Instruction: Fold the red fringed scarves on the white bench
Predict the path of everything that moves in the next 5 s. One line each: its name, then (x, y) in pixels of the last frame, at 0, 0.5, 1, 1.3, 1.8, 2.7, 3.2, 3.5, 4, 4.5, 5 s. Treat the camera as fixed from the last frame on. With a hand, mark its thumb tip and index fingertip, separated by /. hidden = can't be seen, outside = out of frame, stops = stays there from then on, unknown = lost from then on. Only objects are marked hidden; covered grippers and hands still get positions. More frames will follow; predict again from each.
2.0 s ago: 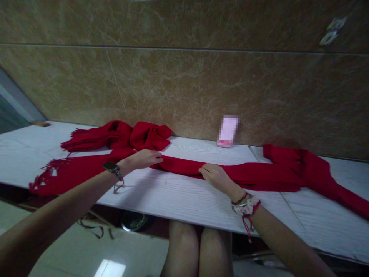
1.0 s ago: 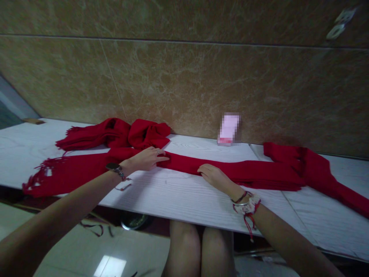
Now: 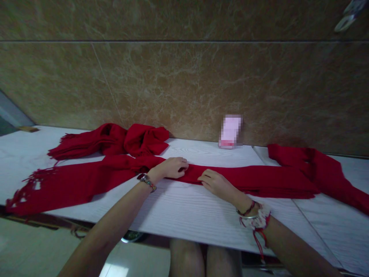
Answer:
red fringed scarf: (192, 174) (188, 172) (191, 172) (192, 171) (198, 173) (190, 173) (193, 167) (206, 159) (264, 169) (266, 178) (263, 174)
left hand: (182, 171)/(184, 173) (178, 171)/(182, 172) (178, 173)/(184, 166) (173, 171)/(178, 161) (183, 175)/(191, 172) (196, 168)/(196, 167) (206, 164)/(202, 165) (223, 147)/(221, 146) (295, 136)/(297, 141) (239, 189)/(259, 181) (239, 169)/(258, 169)
right hand: (201, 181)/(197, 184) (200, 182)/(194, 178) (203, 181)/(202, 169) (214, 175)/(210, 164) (211, 178)/(208, 167) (200, 181)/(198, 180) (204, 173)/(199, 170) (226, 162)/(218, 159) (314, 153)/(307, 154) (301, 166)/(301, 162) (301, 166)/(294, 160)

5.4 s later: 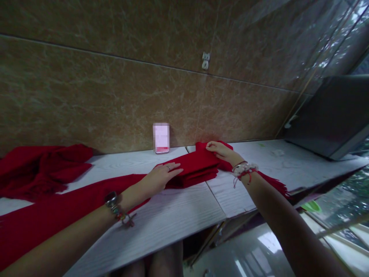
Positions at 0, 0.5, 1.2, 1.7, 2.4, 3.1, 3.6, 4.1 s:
red fringed scarf: (186, 168) (187, 167) (192, 168) (177, 170) (170, 176) stops
left hand: (164, 177)/(184, 170) (166, 180)/(185, 173) (171, 181)/(190, 177) (202, 175)/(201, 165) (198, 180)/(200, 170) stops
right hand: (205, 149)/(206, 150) (206, 149)/(202, 144) (206, 152)/(201, 148) (205, 156)/(200, 154) (211, 159)/(206, 155) unknown

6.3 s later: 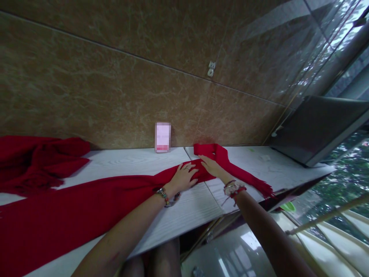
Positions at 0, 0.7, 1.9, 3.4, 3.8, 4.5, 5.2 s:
red fringed scarf: (164, 177) (145, 184) (133, 189) (127, 189) (129, 188) (131, 187) (125, 189)
left hand: (197, 180)/(198, 171) (178, 184)/(180, 172) (41, 195)/(45, 187) outside/(39, 203) (3, 231)/(48, 208) (85, 204)/(92, 197) outside/(41, 209)
right hand: (202, 165)/(197, 162) (196, 167)/(193, 161) (155, 183)/(139, 177) (146, 188)/(131, 187) (149, 188)/(132, 188) (149, 190)/(133, 187) (139, 193)/(126, 192)

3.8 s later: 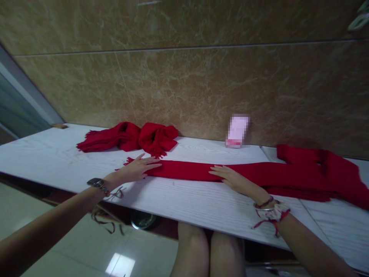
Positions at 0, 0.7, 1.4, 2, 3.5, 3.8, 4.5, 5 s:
red fringed scarf: (205, 172) (206, 171) (203, 172) (215, 170) (228, 173) (229, 174) (226, 174) (210, 172)
left hand: (149, 172)/(162, 167) (178, 172)/(181, 169) (144, 174)/(160, 166) (152, 163)/(168, 162) (166, 172)/(169, 161) (144, 169)/(150, 162) (145, 169)/(150, 162) (179, 166)/(181, 162)
right hand: (222, 178)/(207, 173) (221, 180)/(208, 172) (214, 180)/(203, 174) (210, 175)/(194, 172) (199, 172)/(198, 161) (197, 173)/(195, 163) (184, 175)/(181, 165) (214, 176)/(212, 166)

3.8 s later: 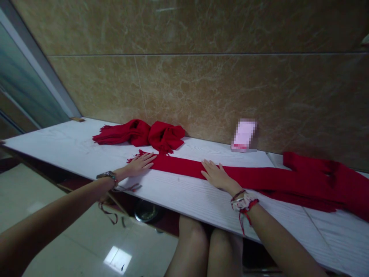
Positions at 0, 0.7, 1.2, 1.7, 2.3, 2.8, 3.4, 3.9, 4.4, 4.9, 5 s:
red fringed scarf: (232, 175) (229, 175) (213, 172) (220, 170) (222, 165) (281, 163) (286, 180) (280, 175) (230, 171) (233, 168) (233, 168)
left hand: (151, 164)/(157, 158) (152, 164)/(156, 158) (184, 164)/(187, 160) (204, 166)/(202, 165) (213, 156)/(215, 155) (292, 131)/(296, 127) (263, 184)/(268, 167) (233, 145)/(242, 143) (177, 155)/(179, 153) (216, 162)/(222, 165) (214, 159)/(222, 160)
right hand: (201, 172)/(199, 163) (188, 172)/(186, 163) (217, 176)/(216, 167) (210, 178)/(207, 177) (216, 172)/(208, 165) (304, 147)/(295, 147) (331, 185)/(330, 173) (301, 179)/(318, 159) (290, 191)/(284, 176) (266, 174)/(260, 174) (270, 172)/(262, 175)

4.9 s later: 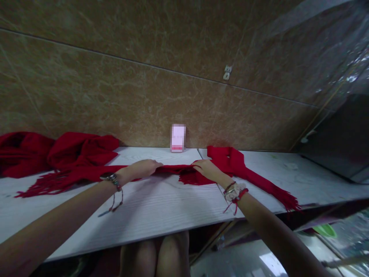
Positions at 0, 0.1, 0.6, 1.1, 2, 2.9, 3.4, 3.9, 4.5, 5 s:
red fringed scarf: (170, 169) (170, 169) (169, 170) (169, 172) (168, 174) (168, 175) (158, 174) (189, 152) (203, 169) (205, 169)
left hand: (154, 168)/(162, 169) (151, 165)/(160, 164) (149, 160)/(154, 162) (143, 164)/(154, 165) (135, 179)/(156, 175) (162, 172)/(164, 168) (166, 169)/(162, 170) (198, 131)/(199, 135) (192, 180)/(196, 164) (189, 178)/(198, 163)
right hand: (194, 167)/(190, 169) (195, 165)/(192, 168) (199, 164)/(196, 167) (201, 167)/(198, 169) (214, 171)/(201, 169) (179, 178)/(178, 169) (167, 177)/(165, 176) (207, 145)/(195, 141) (231, 161)/(227, 159) (230, 162)/(226, 155)

